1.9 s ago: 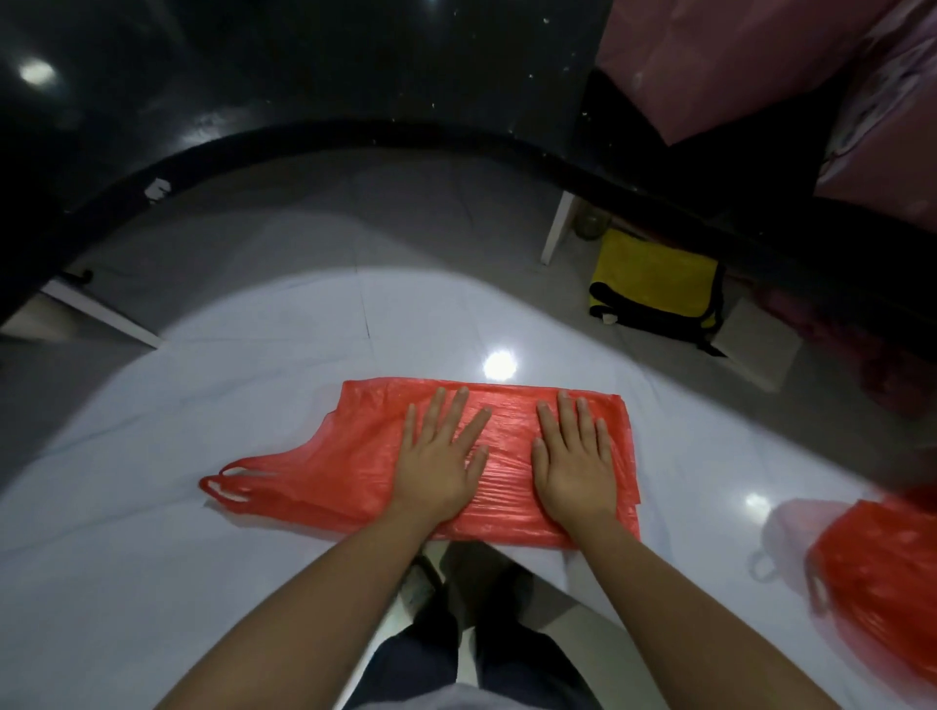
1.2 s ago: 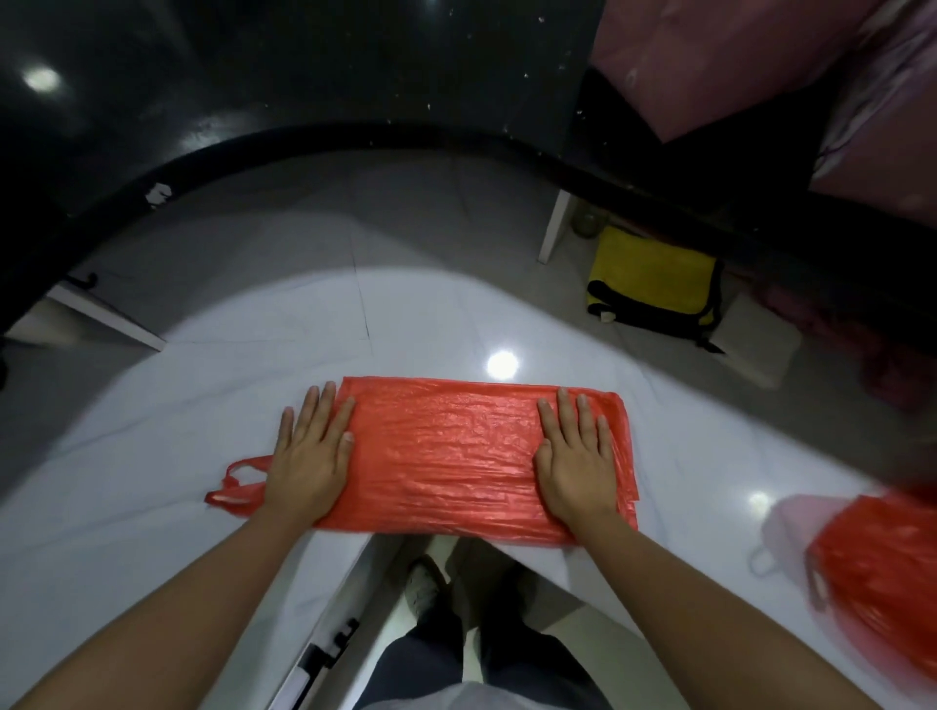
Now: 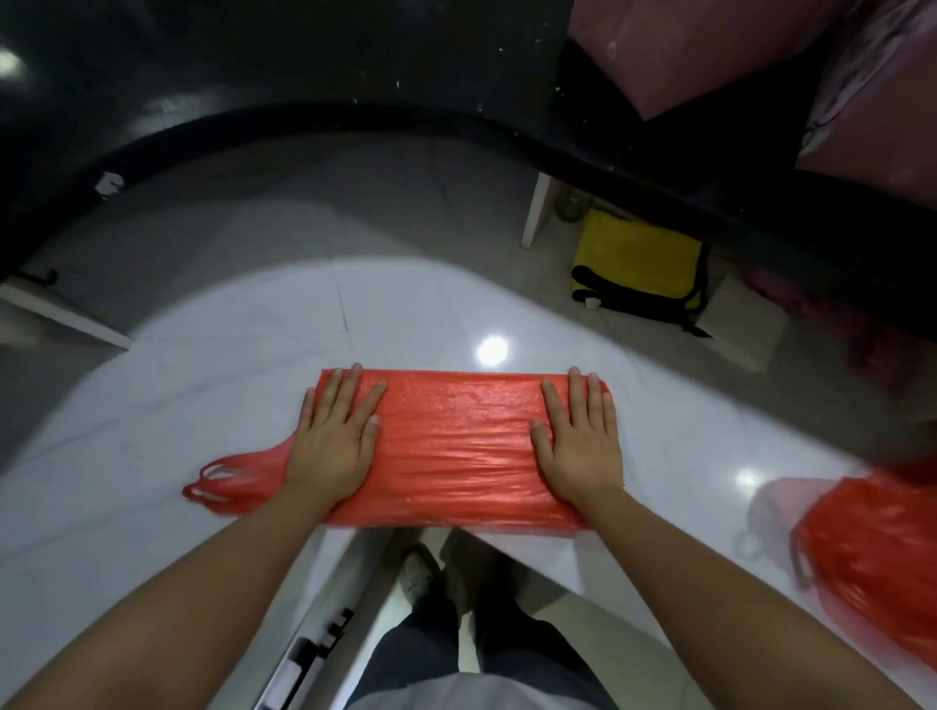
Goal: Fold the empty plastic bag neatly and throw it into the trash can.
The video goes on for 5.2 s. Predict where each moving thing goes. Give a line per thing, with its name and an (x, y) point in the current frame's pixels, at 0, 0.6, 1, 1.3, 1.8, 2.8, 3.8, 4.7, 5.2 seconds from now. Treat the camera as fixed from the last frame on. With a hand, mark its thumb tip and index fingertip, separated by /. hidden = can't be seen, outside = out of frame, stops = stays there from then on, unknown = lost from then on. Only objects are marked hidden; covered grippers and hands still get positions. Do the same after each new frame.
red plastic bag: (439, 451) (436, 451) (436, 451) (436, 452) (440, 453) (438, 450) (471, 455) (448, 428) (420, 417)
left hand: (372, 418)/(375, 380) (584, 476)/(573, 428) (509, 468)/(508, 427) (429, 454)/(432, 414) (299, 450)/(298, 407) (246, 447)/(245, 456) (347, 475)/(350, 466) (320, 438)/(302, 434) (300, 433)/(294, 433)
right hand: (540, 420)/(553, 379) (583, 450)/(593, 404) (585, 448)/(592, 406) (585, 448)/(592, 406) (585, 448)/(591, 406) (493, 506)/(495, 451) (494, 509)/(496, 451) (384, 479)/(393, 430) (378, 449)/(391, 401)

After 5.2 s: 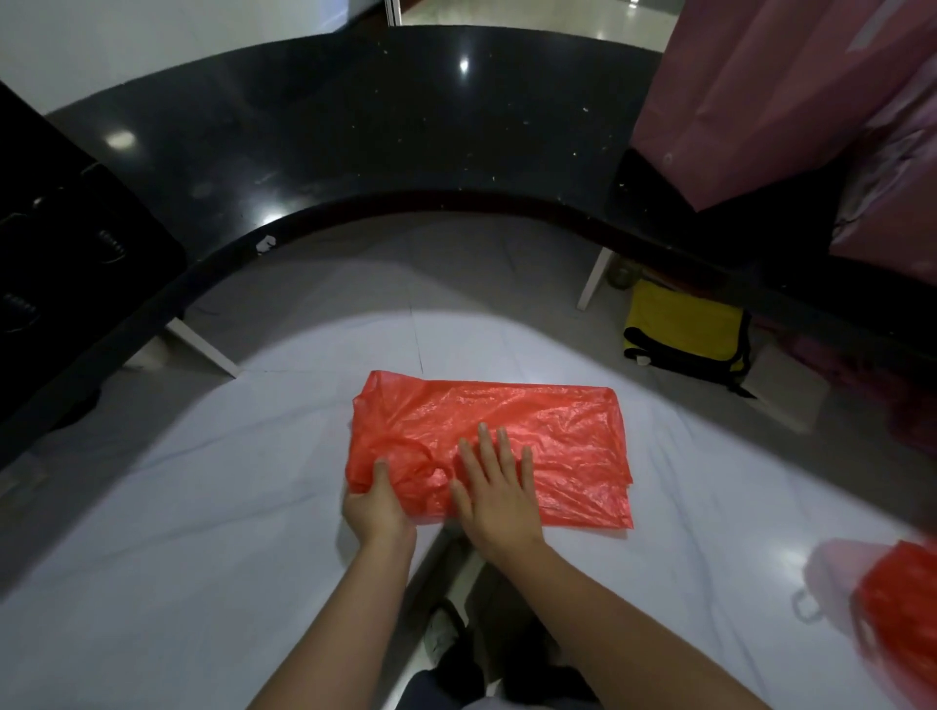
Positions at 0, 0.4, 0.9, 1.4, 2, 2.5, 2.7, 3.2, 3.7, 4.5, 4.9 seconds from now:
red plastic bag: (489, 451) (489, 449) (543, 445) (550, 461) (531, 487) (541, 493) (540, 495) (537, 493) (535, 483) (473, 406) (473, 406)
left hand: (382, 457)/(373, 458) (376, 445)/(374, 442) (529, 469)/(520, 414) (594, 539)/(609, 479) (546, 535)/(545, 528) (548, 476)/(530, 431) (545, 471)/(528, 434) (534, 462)/(519, 424) (594, 539)/(588, 481) (605, 468)/(582, 479) (864, 540)/(855, 549)
right hand: (454, 476)/(465, 434) (469, 442)/(483, 406) (592, 491)/(598, 452) (645, 494)/(635, 457) (556, 470)/(546, 430) (556, 461)/(559, 426) (555, 472)/(563, 433) (562, 461)/(574, 424) (606, 523)/(610, 482) (763, 556)/(771, 579) outside

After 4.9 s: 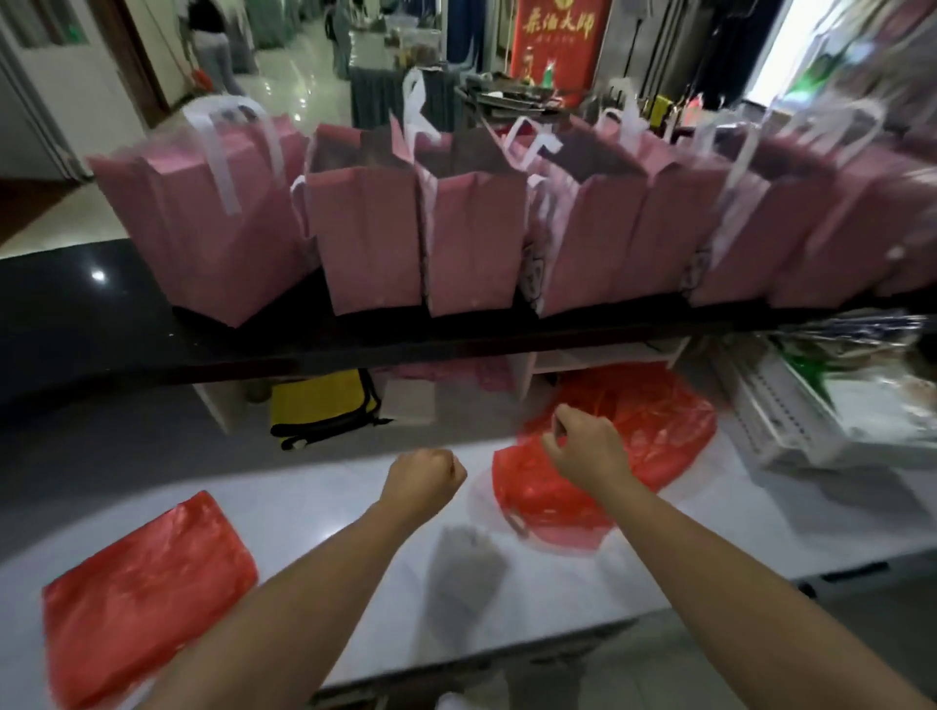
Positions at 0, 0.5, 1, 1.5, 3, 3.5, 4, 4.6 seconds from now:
red plastic bag: (608, 447) (609, 452) (501, 505) (470, 534) (451, 501) (486, 536) (512, 539) (515, 543)
left hand: (442, 470)/(432, 480) (518, 481)/(525, 478) (381, 564)/(395, 542) (319, 551)/(314, 596) (420, 512)/(428, 469) (320, 510)/(333, 486) (397, 514)/(399, 493) (387, 532)/(379, 512)
right hand: (555, 443)/(566, 443) (661, 458)/(676, 466) (507, 468)/(507, 445) (435, 522)/(425, 503) (435, 486)/(446, 501) (476, 511)/(484, 525) (473, 490)/(474, 480) (464, 513)/(466, 512)

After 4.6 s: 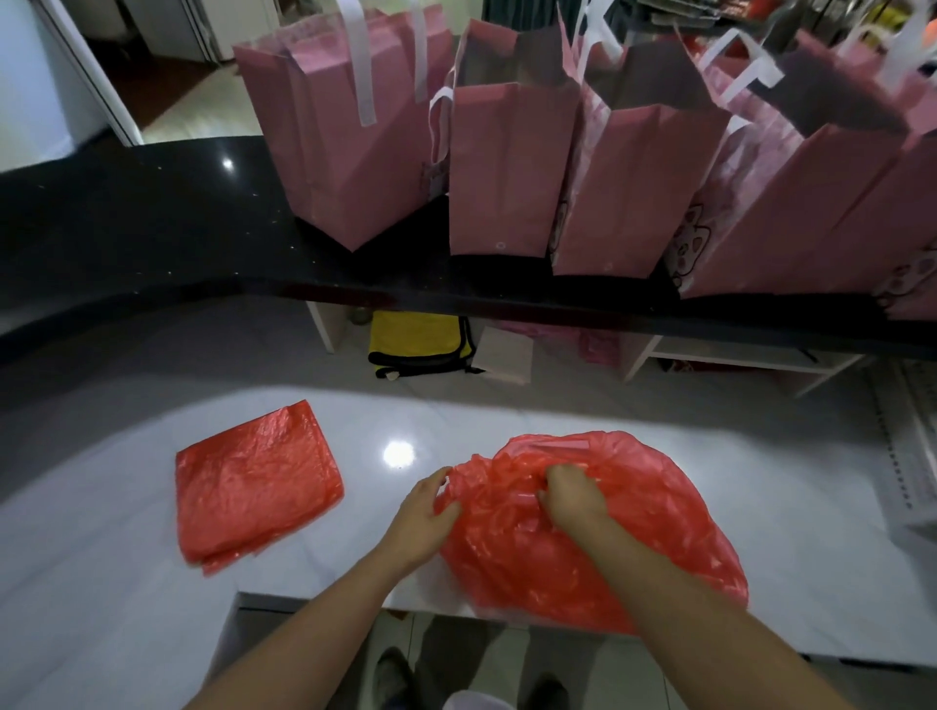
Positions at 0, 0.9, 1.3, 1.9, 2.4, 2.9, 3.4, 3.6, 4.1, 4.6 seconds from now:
red plastic bag: (589, 530) (419, 407) (471, 440) (528, 484) (538, 491) (447, 464) (468, 462) (471, 456) (457, 452) (474, 462)
left hand: (465, 490)/(459, 466) (297, 404)/(295, 392) (363, 552)/(394, 528) (453, 490)/(451, 482) (481, 501)/(483, 502) (320, 484)/(330, 482) (381, 514)/(391, 528) (373, 501)/(381, 504) (304, 511)/(311, 496) (330, 492)/(331, 498)
right hand: (543, 488)/(544, 486) (496, 373)/(489, 366) (541, 465)/(533, 453) (610, 496)/(597, 487) (610, 489)/(597, 482) (631, 494)/(617, 489) (619, 497)/(610, 493) (628, 497)/(613, 494) (652, 499)/(639, 500) (644, 502)/(636, 495)

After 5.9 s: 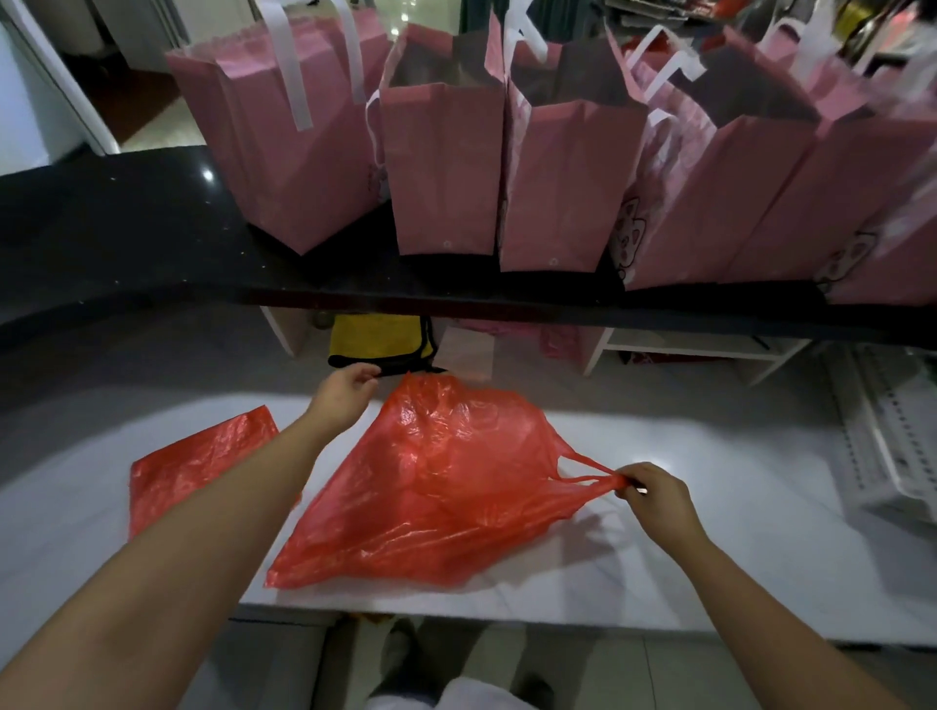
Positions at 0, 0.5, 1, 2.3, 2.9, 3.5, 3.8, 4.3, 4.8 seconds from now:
red plastic bag: (432, 486) (421, 484) (440, 500) (433, 472) (440, 467) (495, 490) (542, 498) (524, 574) (517, 576)
left hand: (372, 381)/(377, 373) (404, 371)/(412, 367) (391, 392)/(417, 377) (348, 368)/(348, 351) (385, 503)/(383, 464) (469, 544)/(445, 515) (524, 551)/(486, 501) (483, 537)/(486, 506) (501, 475)/(501, 443)
right hand: (632, 495)/(615, 488) (616, 507)/(602, 496) (633, 508)/(616, 498) (656, 469)/(653, 444) (448, 486)/(457, 481) (526, 523)/(528, 509) (564, 560)/(571, 546) (521, 560)/(526, 575) (513, 468)/(513, 441)

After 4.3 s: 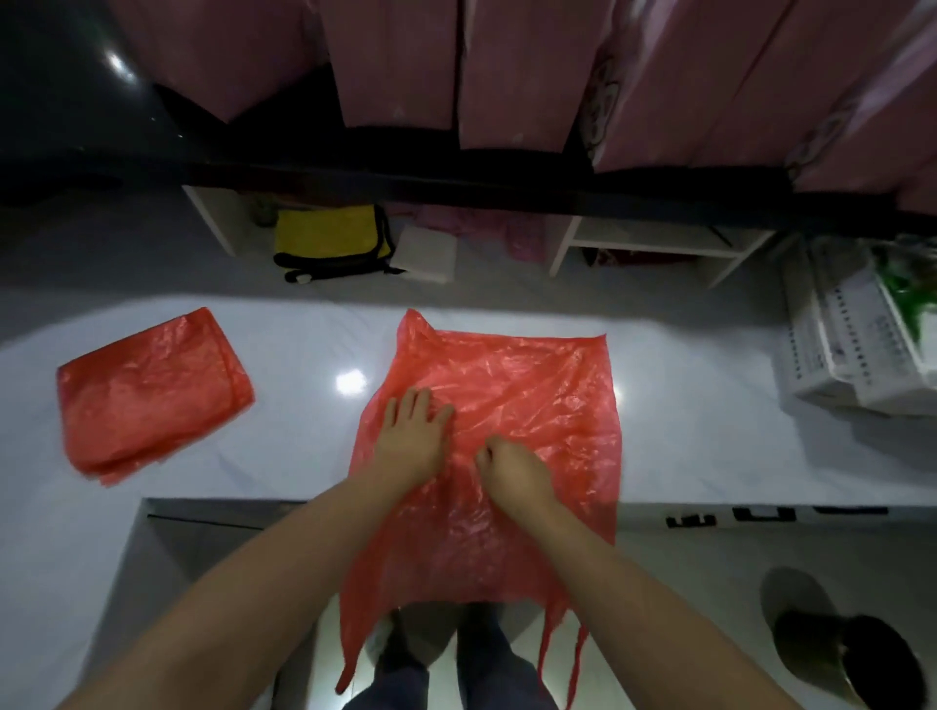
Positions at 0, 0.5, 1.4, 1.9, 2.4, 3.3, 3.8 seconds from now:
red plastic bag: (486, 461) (479, 465) (467, 443) (464, 435) (460, 399) stops
left hand: (445, 430)/(448, 403) (463, 372)/(463, 342) (452, 354)/(446, 325) (452, 360)/(441, 330) (455, 368)/(451, 341) (421, 440)/(417, 405) (377, 442)/(373, 405)
right hand: (483, 448)/(488, 461) (475, 366)/(475, 340) (482, 347)/(486, 319) (519, 354)/(525, 328) (461, 362)/(466, 337) (489, 445)/(493, 410) (546, 449)/(553, 415)

